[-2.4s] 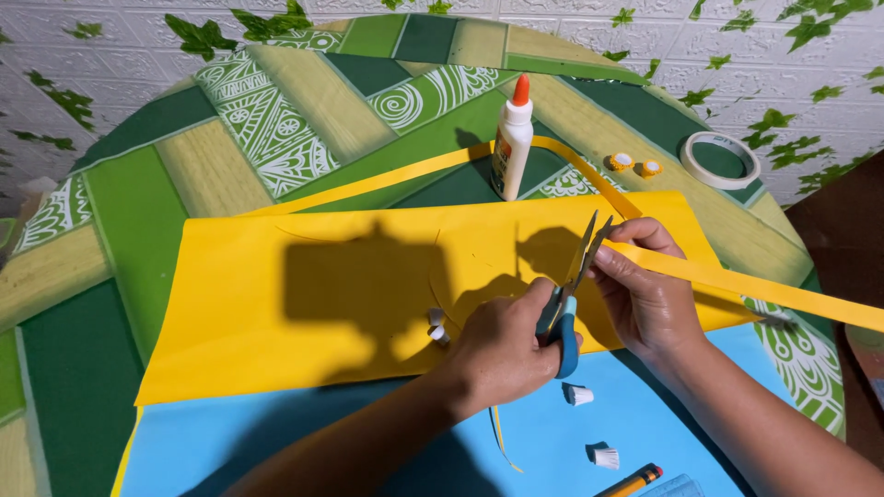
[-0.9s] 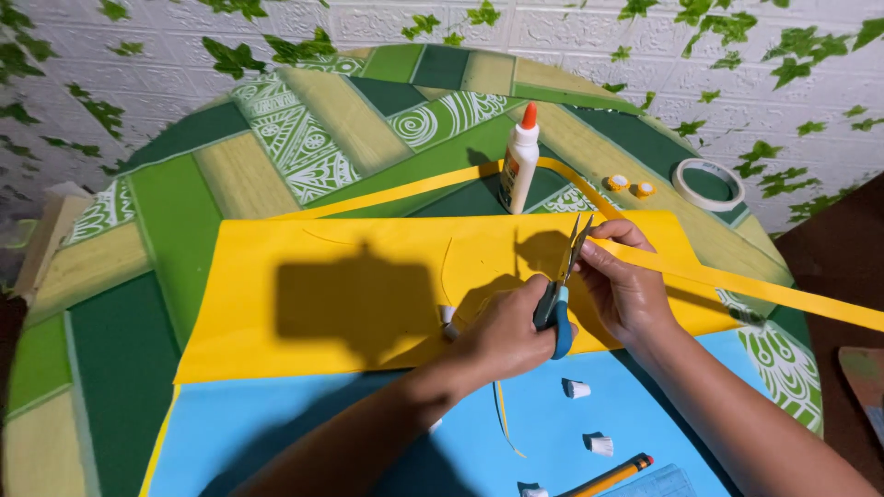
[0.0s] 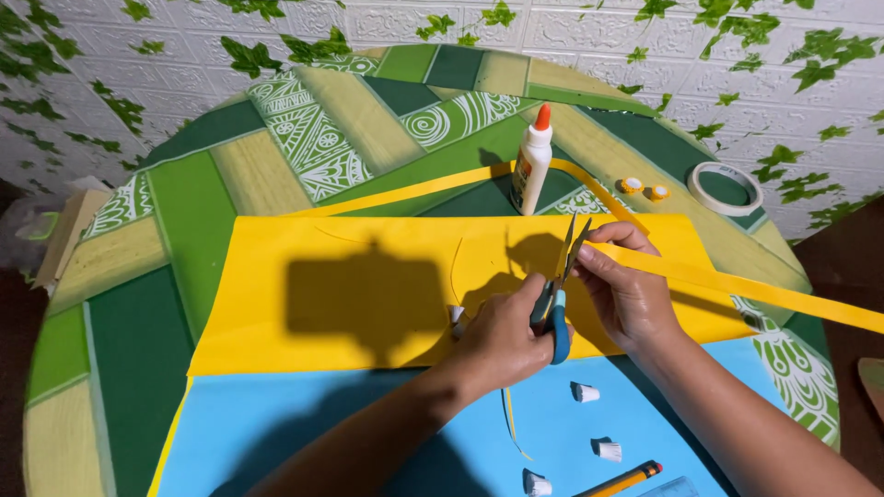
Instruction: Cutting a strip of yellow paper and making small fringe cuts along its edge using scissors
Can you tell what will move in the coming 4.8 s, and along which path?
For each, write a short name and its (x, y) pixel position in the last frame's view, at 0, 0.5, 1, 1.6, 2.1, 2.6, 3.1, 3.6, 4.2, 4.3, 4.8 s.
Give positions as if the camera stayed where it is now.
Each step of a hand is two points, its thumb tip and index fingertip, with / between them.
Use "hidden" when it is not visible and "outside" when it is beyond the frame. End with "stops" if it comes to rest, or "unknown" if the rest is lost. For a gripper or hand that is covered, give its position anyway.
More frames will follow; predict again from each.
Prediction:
right hand: (577, 250)/(593, 238) (577, 250)/(593, 239) (578, 252)/(593, 241) (594, 252)/(611, 242) (593, 255)/(608, 245) (591, 253)/(605, 244) stops

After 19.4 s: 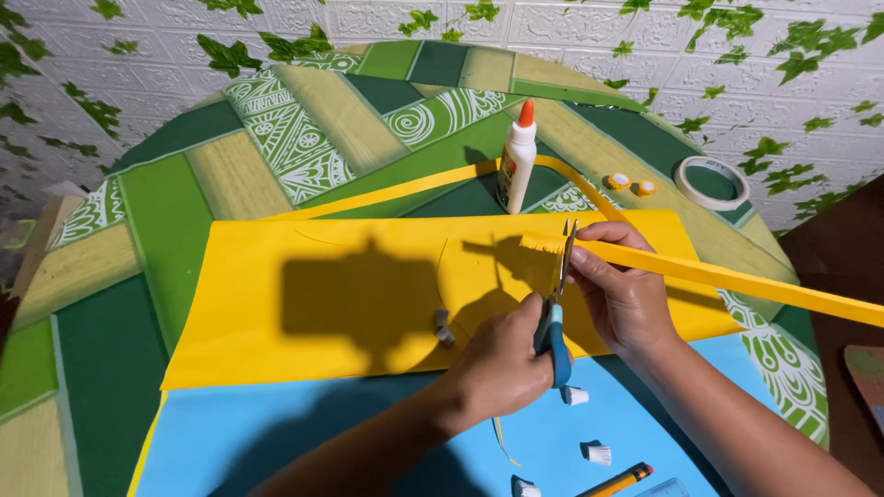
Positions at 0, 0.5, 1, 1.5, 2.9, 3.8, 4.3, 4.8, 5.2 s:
left hand: (548, 348)/(538, 338) (549, 349)/(537, 336) (546, 349)/(537, 335) (552, 350)/(535, 338) (554, 352)/(540, 337) (565, 360)/(543, 343) (554, 351)/(537, 342) (551, 351)/(538, 340) (554, 357)/(538, 343)

